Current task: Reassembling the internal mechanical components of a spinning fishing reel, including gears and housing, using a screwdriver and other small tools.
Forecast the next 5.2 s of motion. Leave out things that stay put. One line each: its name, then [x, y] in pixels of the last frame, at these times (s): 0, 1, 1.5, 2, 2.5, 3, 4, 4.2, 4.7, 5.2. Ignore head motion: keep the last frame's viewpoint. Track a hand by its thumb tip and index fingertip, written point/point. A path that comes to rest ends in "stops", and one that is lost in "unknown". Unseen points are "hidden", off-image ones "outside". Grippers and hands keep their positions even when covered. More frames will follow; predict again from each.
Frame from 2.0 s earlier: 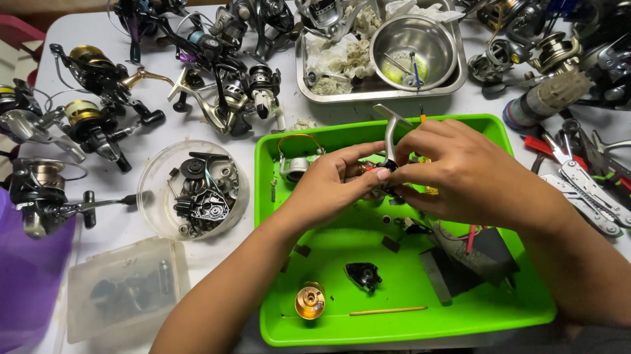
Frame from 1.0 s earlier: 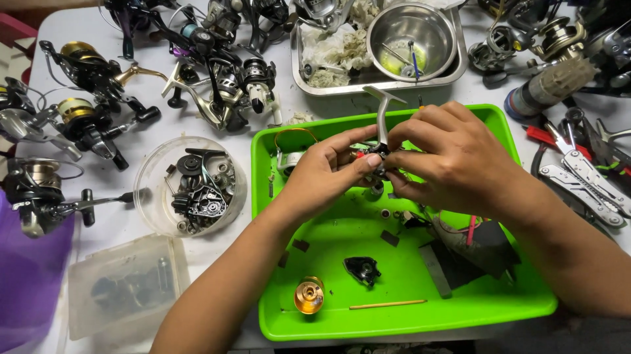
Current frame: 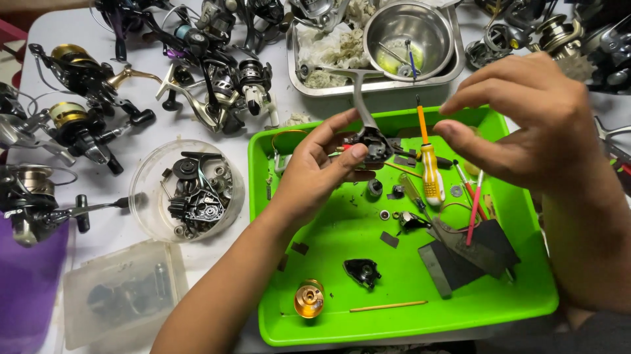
fishing reel body with silver foot: [370, 140] [337, 134] [339, 135] [339, 135] [340, 134] [337, 134] [346, 139] stops
yellow and orange screwdriver: [429, 162] [444, 142] [416, 170] [414, 166] [415, 165] [415, 161] [418, 167] [419, 165] stops
left hand: [363, 150]/[362, 114] [349, 145]/[349, 113] [346, 145]/[349, 113] [346, 144]/[350, 112] [345, 145]/[350, 111] [346, 142]/[348, 108] [351, 152]/[347, 114] [350, 154]/[346, 115] [351, 155]/[347, 115] [350, 154]/[356, 121]
right hand: [434, 121]/[450, 113] [435, 155]/[448, 135] [420, 186]/[409, 160] [418, 183]/[408, 158] [416, 182]/[404, 157] [418, 172]/[402, 151] [416, 177]/[413, 159] [416, 178]/[415, 159] [414, 179]/[416, 148] [420, 178]/[423, 158]

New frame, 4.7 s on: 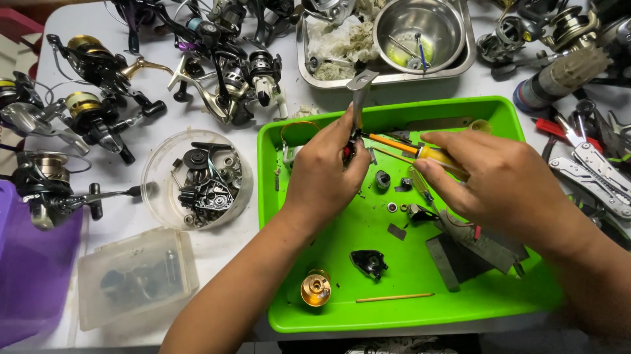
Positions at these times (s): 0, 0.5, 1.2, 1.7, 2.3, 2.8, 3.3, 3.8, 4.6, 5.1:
left hand: [358, 145]/[356, 105] [358, 144]/[364, 110] [359, 144]/[363, 115] [362, 145]/[367, 114] [362, 144]/[368, 122] [364, 144]/[369, 124] [364, 142]/[368, 120] [364, 142]/[367, 123] stops
right hand: [421, 169]/[425, 138] [428, 167]/[432, 148] [431, 161]/[429, 142] [436, 172]/[434, 145] [436, 164]/[428, 148] [439, 158]/[431, 149] [437, 165]/[428, 133] [440, 153]/[432, 137] [441, 162]/[437, 126] [444, 174]/[439, 120]

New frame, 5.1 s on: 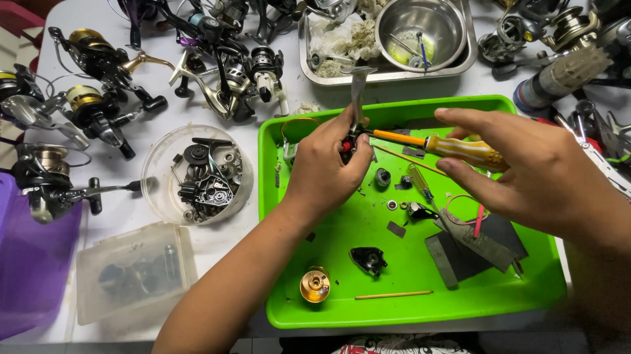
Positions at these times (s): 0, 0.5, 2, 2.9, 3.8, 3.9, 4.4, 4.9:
fishing reel body with silver foot: [356, 128] [356, 128] [359, 131] [354, 125] [357, 134] [360, 137] [358, 142] [356, 134]
yellow and orange screwdriver: [435, 146] [436, 146] [437, 148] [446, 144] [438, 167] [436, 167] [455, 166] [464, 148]
right hand: [443, 170]/[439, 116] [450, 160]/[442, 128] [451, 168]/[440, 117] [462, 162]/[445, 131] [457, 175]/[440, 161] [455, 180]/[438, 164] [470, 171]/[452, 154] [475, 161]/[466, 134]

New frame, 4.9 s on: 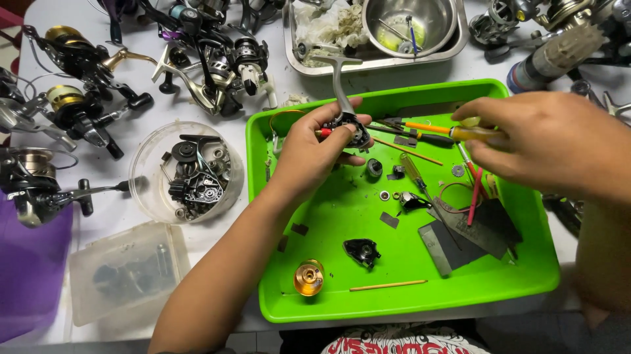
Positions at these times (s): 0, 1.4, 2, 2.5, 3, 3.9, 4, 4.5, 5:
fishing reel body with silver foot: [348, 122] [370, 113] [339, 94] [336, 89] [351, 93] [368, 98] stops
yellow and orange screwdriver: [458, 133] [453, 153] stops
long thin wooden stick: [407, 151] [407, 151] [407, 151] [367, 144] [457, 84] hidden hidden hidden hidden
left hand: [353, 125]/[361, 101] [362, 107]/[384, 89] [327, 88]/[346, 65] [325, 87]/[344, 61] [338, 90]/[355, 63] [372, 123]/[379, 67] [371, 118]/[379, 69] [360, 109]/[376, 71] [361, 107]/[377, 75]
right hand: [470, 145]/[461, 118] [440, 125]/[441, 105] [396, 138]/[405, 137] [383, 141]/[397, 140] [438, 100]/[434, 54] [412, 114]/[399, 110] [412, 116]/[399, 113] [406, 116]/[392, 115] [405, 115]/[390, 119]

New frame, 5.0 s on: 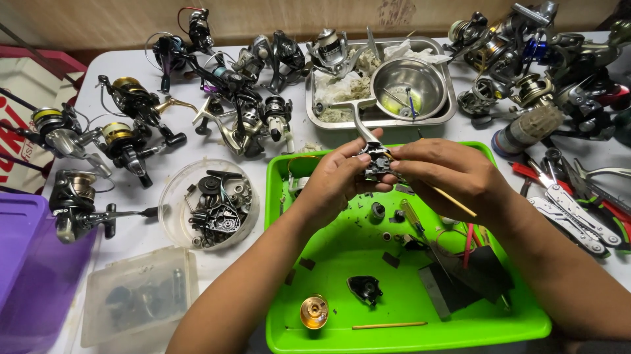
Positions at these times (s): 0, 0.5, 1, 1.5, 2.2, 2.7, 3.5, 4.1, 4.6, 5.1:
long thin wooden stick: [433, 187] [440, 193] [435, 192] [444, 177] [429, 72] [450, 91] [446, 164] [439, 173] [441, 172] [428, 151]
left hand: [368, 158]/[381, 133] [373, 162]/[385, 138] [373, 162]/[383, 138] [367, 154]/[375, 136] [359, 144]/[378, 146] [360, 145]/[374, 134] [372, 157]/[385, 139] [369, 154]/[384, 138] [371, 154]/[385, 137] [377, 160]/[385, 136]
right hand: [405, 167]/[393, 169] [401, 170]/[386, 175] [402, 170]/[384, 177] [407, 162]/[390, 166] [411, 87]/[400, 94] [424, 113]/[415, 104] [409, 166]/[401, 157] [407, 168]/[401, 165] [405, 169]/[397, 166] [412, 162]/[407, 158]

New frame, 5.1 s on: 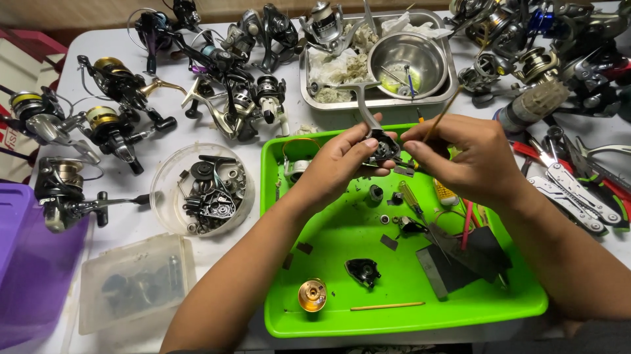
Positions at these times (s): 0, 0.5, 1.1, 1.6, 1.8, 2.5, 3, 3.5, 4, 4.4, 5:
fishing reel body with silver foot: [380, 143] [383, 144] [380, 141] [367, 138] [369, 138] [373, 140] [380, 164] [381, 170] [383, 178] [382, 176] [379, 162]
long thin wooden stick: [435, 124] [411, 136] [465, 77] [394, 53] [402, 35] [456, 113] [440, 118] [424, 129] [418, 130] [419, 130] [466, 111]
left hand: [375, 142]/[383, 116] [389, 160]/[392, 126] [378, 145]/[391, 132] [362, 131]/[376, 116] [363, 130]/[378, 115] [365, 138]/[382, 118] [380, 142]/[398, 157] [382, 144]/[392, 170] [389, 152]/[401, 176] [389, 150]/[402, 175] [378, 138]/[396, 140]
right hand: [411, 143]/[406, 138] [398, 153]/[396, 149] [432, 106]/[433, 108] [400, 73]/[410, 80] [397, 63]/[412, 66] [418, 136]/[406, 114] [410, 147]/[404, 129] [398, 158]/[392, 141] [396, 158]/[391, 147] [399, 159]/[391, 146] [434, 132]/[427, 127]

